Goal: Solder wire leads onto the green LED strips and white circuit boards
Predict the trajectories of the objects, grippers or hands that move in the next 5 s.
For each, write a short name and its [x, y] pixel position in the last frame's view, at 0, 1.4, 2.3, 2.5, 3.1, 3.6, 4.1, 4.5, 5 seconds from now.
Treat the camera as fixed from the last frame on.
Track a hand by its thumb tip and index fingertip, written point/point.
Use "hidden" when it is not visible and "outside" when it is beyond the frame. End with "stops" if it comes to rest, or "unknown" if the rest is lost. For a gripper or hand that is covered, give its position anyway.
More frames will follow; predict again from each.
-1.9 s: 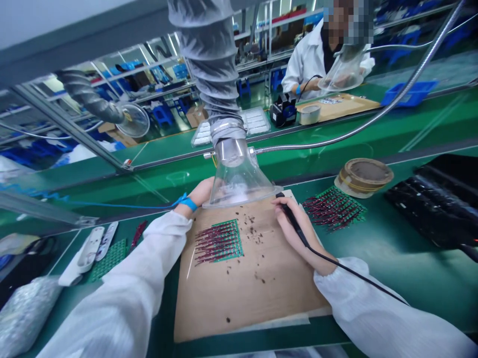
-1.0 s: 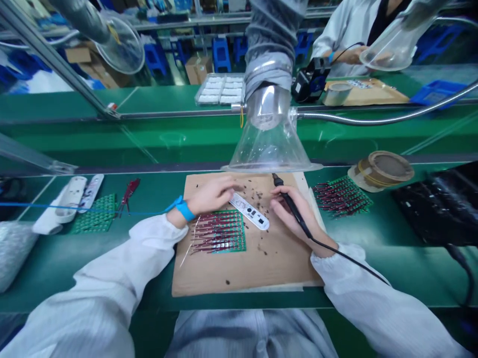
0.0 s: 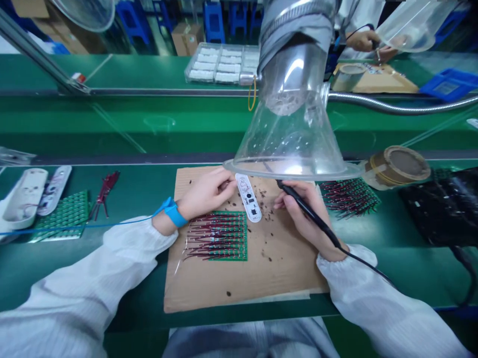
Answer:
black soldering iron: [302, 204] [307, 204] [303, 208] [309, 201] [290, 217] [292, 210] [309, 206] [287, 216] [256, 231]
thin solder wire: [184, 239] [189, 233] [189, 234] [189, 234] [182, 241] [184, 247] [187, 237] [173, 231] [171, 252]
white oblong circuit board: [248, 197] [249, 198] [249, 198] [249, 198] [249, 198] [249, 198] [213, 129] [131, 137] [131, 137]
left hand: [234, 183]/[227, 191] [236, 191]/[233, 195] [236, 189]/[234, 194] [233, 186]/[231, 192] [218, 171]/[215, 179] [220, 169]/[218, 177] [222, 128]/[224, 137] [204, 153]/[205, 166] [201, 180]/[209, 192]
right hand: [284, 197]/[282, 188] [295, 199]/[290, 207] [284, 204]/[279, 200] [299, 196]/[293, 197] [277, 209]/[273, 210] [279, 200]/[275, 200] [296, 188]/[293, 190] [265, 217]/[270, 207] [243, 254]/[239, 225]

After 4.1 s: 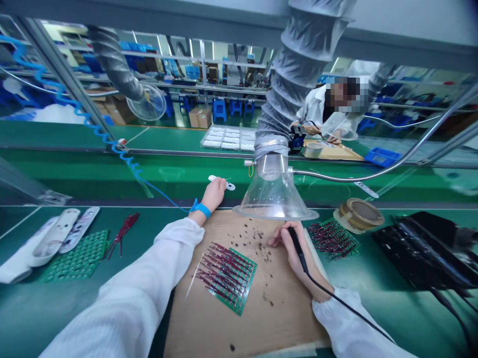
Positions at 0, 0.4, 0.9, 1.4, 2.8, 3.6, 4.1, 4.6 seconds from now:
black soldering iron: [296, 244] [281, 255] [256, 272] [269, 256] [274, 256] [299, 266] [309, 270] [302, 277]
thin solder wire: [194, 275] [182, 269] [177, 293] [179, 303] [185, 326] [178, 342] [171, 353] outside
green LED strip panel with red leads: [230, 276] [230, 276] [228, 268] [233, 256] [235, 250] [238, 259] stops
white oblong circuit board: [222, 183] [66, 176] stops
left hand: [226, 181]/[227, 188] [213, 200]/[212, 210] [209, 221]/[214, 232] [221, 234]/[229, 239] [254, 269]/[252, 271] [244, 265]/[241, 270] [241, 269]/[238, 275] [241, 269]/[237, 277]
right hand: [284, 229]/[283, 230] [263, 256]/[266, 247] [243, 300]/[240, 265] [258, 261]/[253, 243] [261, 259]/[261, 265] [283, 261]/[283, 243] [293, 266]/[295, 265] [288, 275]/[288, 274]

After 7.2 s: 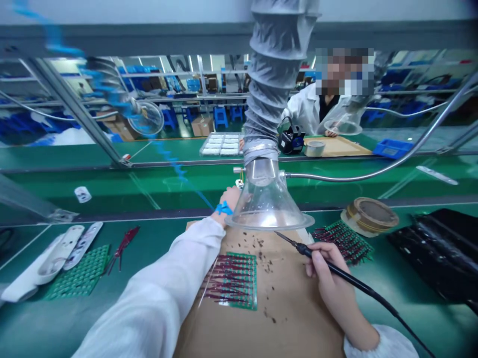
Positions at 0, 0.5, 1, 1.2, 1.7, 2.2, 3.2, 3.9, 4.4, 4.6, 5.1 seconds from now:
black soldering iron: [325, 262] [330, 258] [302, 259] [296, 261] [283, 253] [271, 237] [261, 231] [262, 231] [262, 231] [261, 231] [258, 233]
thin solder wire: [207, 284] [207, 284] [113, 325] [103, 333] [101, 334] [152, 294] [173, 298] stops
white oblong circuit board: hidden [236, 206] [218, 230] stops
right hand: [314, 250]/[310, 251] [318, 245]/[318, 244] [290, 251]/[290, 247] [286, 258]/[286, 250] [268, 248]/[266, 240] [255, 236]/[257, 229] [245, 228]/[248, 230] [246, 229]/[247, 230] [249, 226]/[249, 227] [250, 225]/[249, 227] [246, 229]/[244, 226]

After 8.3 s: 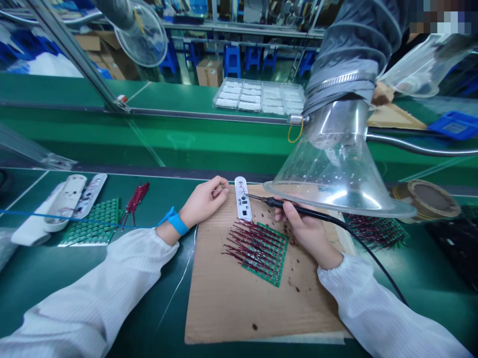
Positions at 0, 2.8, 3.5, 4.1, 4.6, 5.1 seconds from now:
black soldering iron: [295, 208] [404, 246] [388, 246] [323, 231] [314, 237] [325, 212]
thin solder wire: [190, 256] [219, 278] [219, 278] [219, 278] [219, 278] [222, 249]
green LED strip panel with red leads: [261, 250] [261, 250] [261, 250] [272, 260] [274, 273] [274, 275]
white oblong circuit board: hidden hidden [258, 210] [260, 212] [257, 220] [259, 217]
right hand: [283, 202]/[275, 199] [400, 233]/[382, 223] [363, 235]/[353, 225] [301, 214]/[293, 209] [294, 225]/[285, 219] [319, 210]/[311, 206]

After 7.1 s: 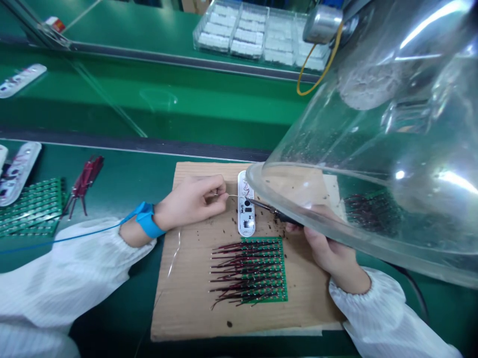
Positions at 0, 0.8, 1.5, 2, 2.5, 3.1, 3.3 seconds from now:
black soldering iron: [306, 225] [309, 229] [333, 205] [294, 221] [267, 231] [274, 227] [276, 229]
thin solder wire: hidden [178, 244] [176, 238] [116, 255] [100, 256] [95, 261] [90, 264]
green LED strip panel with red leads: [255, 271] [255, 271] [255, 271] [255, 271] [253, 264] [244, 229] [244, 230]
white oblong circuit board: [246, 204] [246, 204] [220, 133] [160, 67] stops
right hand: [301, 226]/[293, 212] [294, 225]/[283, 218] [335, 199]/[317, 196] unknown

